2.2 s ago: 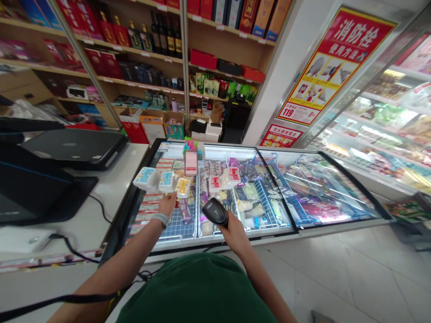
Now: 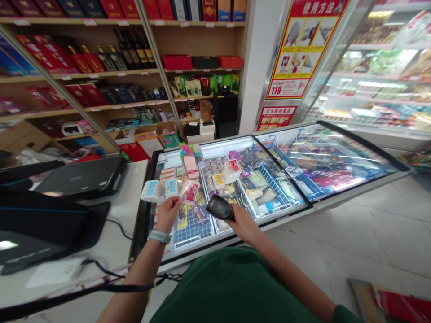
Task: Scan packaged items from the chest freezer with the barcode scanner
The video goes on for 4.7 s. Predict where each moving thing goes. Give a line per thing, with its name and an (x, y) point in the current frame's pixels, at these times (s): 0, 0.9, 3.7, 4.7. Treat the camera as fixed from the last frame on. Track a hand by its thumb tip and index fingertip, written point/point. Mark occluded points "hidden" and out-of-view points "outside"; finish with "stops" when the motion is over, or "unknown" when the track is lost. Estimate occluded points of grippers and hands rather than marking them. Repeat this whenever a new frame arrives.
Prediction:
black handheld barcode scanner: (220, 208) (221, 207) (241, 209) (222, 206)
right hand: (227, 219)/(226, 212) (229, 218)/(228, 211) (246, 221)/(246, 216) (229, 217)/(228, 210)

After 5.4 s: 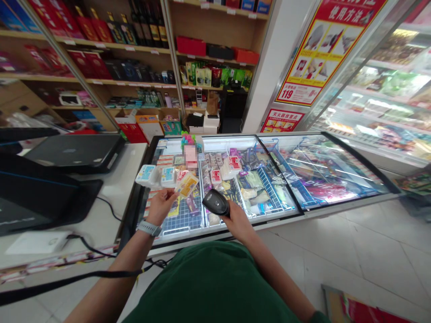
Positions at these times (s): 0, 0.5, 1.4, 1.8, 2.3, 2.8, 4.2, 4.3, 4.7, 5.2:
black handheld barcode scanner: (216, 203) (215, 203) (217, 202) (217, 202) (228, 205) (234, 213) (217, 203) (215, 203) stops
yellow-label clear food pack: (188, 186) (187, 187) (166, 175) stops
red-label clear food pack: (215, 176) (215, 176) (215, 176) (215, 176) (215, 176) hidden (189, 182) (187, 183) (184, 184) (173, 181)
left hand: (181, 194)/(177, 194) (180, 194)/(175, 194) (161, 183)/(163, 190) (190, 196)/(186, 202) (217, 187)/(208, 182) unknown
right hand: (223, 215)/(222, 207) (222, 214)/(221, 208) (223, 213)/(222, 207) (223, 214)/(223, 207) (232, 218)/(233, 212) (238, 227)/(239, 220) (223, 215)/(222, 207) (221, 215)/(220, 207) stops

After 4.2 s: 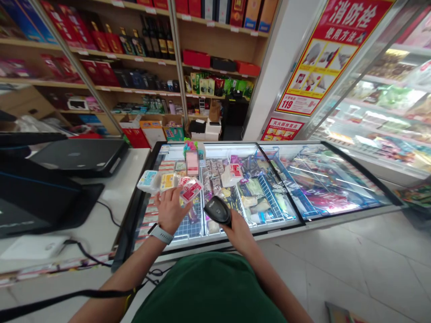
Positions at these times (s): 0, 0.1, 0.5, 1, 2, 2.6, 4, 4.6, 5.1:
black handheld barcode scanner: (218, 211) (216, 212) (214, 211) (214, 213) (215, 211) (219, 213) (234, 214) (234, 215) (224, 212)
red-label clear food pack: (191, 189) (189, 190) (185, 191) (175, 187) (164, 177) (168, 180) stops
red-label clear food pack: (236, 170) (236, 170) (236, 170) (236, 170) (236, 170) (236, 170) (236, 170) (233, 172) (200, 188)
left hand: (189, 200)/(182, 188) (187, 201)/(178, 188) (183, 202)/(175, 190) (177, 198)/(164, 189) (178, 180)/(183, 171) (209, 176)/(220, 167) unknown
right hand: (224, 224)/(223, 215) (222, 224)/(221, 215) (220, 224)/(220, 218) (220, 225)/(219, 218) (220, 223)/(220, 216) (225, 224)/(224, 217) (237, 230)/(240, 224) (237, 230)/(239, 224) (228, 225)/(229, 219)

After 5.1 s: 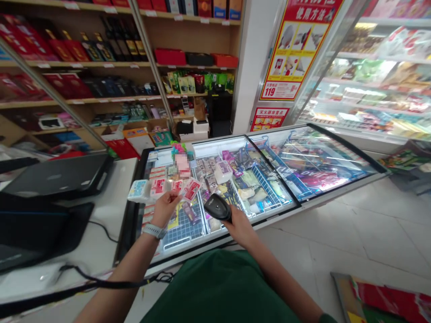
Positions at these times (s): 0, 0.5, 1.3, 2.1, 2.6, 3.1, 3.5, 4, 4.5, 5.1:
black handheld barcode scanner: (218, 208) (211, 208) (215, 207) (230, 203) (243, 207) (237, 206) (221, 206) (214, 210) stops
red-label clear food pack: (192, 189) (185, 194) (176, 188) stops
purple-label clear food pack: (224, 168) (224, 168) (224, 168) (224, 168) (223, 170) (215, 169) (202, 188) (195, 194) (157, 189) (157, 188)
left hand: (184, 196)/(179, 197) (177, 202)/(173, 203) (175, 193)/(171, 199) (214, 180)/(209, 185) (224, 174)/(223, 177) (213, 171)/(213, 172) (196, 195)/(194, 195) (190, 202)/(187, 203) (158, 197)/(156, 201) (154, 195)/(152, 201)
right hand: (224, 220)/(225, 214) (218, 220)/(218, 213) (221, 219)/(222, 213) (234, 216)/(235, 210) (245, 221)/(247, 215) (239, 219)/(241, 213) (226, 218)/(227, 213) (220, 221)/(220, 214) stops

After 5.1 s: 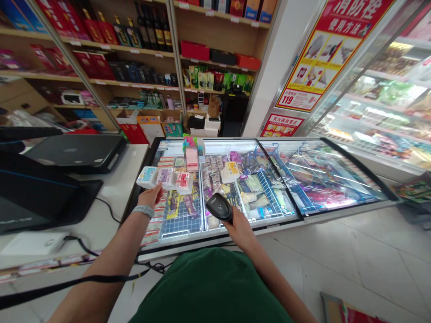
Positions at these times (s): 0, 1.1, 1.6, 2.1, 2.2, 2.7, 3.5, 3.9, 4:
black handheld barcode scanner: (220, 207) (242, 208) (249, 210) (244, 208) (242, 208) (231, 205) stops
yellow-label clear food pack: (232, 169) (232, 169) (232, 169) (226, 169) (223, 171) (210, 180) (196, 179) (185, 180) (184, 180)
left hand: (162, 184)/(160, 189) (226, 177)/(219, 183) (229, 174)/(228, 176) (219, 171)/(219, 173) (216, 173)/(214, 175) (201, 183)/(197, 181) (188, 186)/(186, 188) (180, 188)/(179, 190) (179, 188)/(178, 190)
right hand: (225, 220)/(225, 214) (244, 221)/(246, 215) (249, 224)/(253, 218) (245, 222)/(247, 216) (243, 221)/(246, 215) (233, 219)/(236, 213) (233, 216)/(235, 211) stops

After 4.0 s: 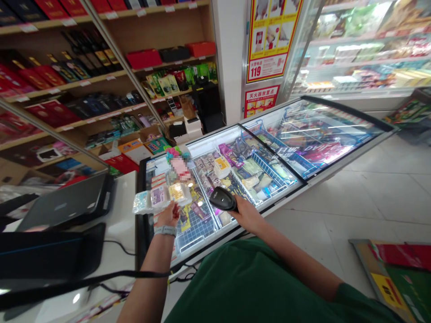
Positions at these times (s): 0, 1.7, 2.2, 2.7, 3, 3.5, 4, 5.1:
black handheld barcode scanner: (223, 199) (247, 195) (254, 199) (253, 197) (244, 194) (219, 198) (219, 200) (225, 197)
yellow-label clear food pack: (222, 164) (222, 164) (217, 166) (211, 168) (208, 169) (192, 187) (183, 191) (177, 192)
left hand: (175, 201)/(175, 204) (218, 168)/(217, 173) unknown
right hand: (230, 211)/(230, 205) (251, 208)/(253, 203) (257, 212)/(258, 205) (256, 210)/(257, 203) (247, 207)/(248, 201) (225, 210)/(225, 202) (225, 212)/(224, 204) (230, 208)/(230, 201)

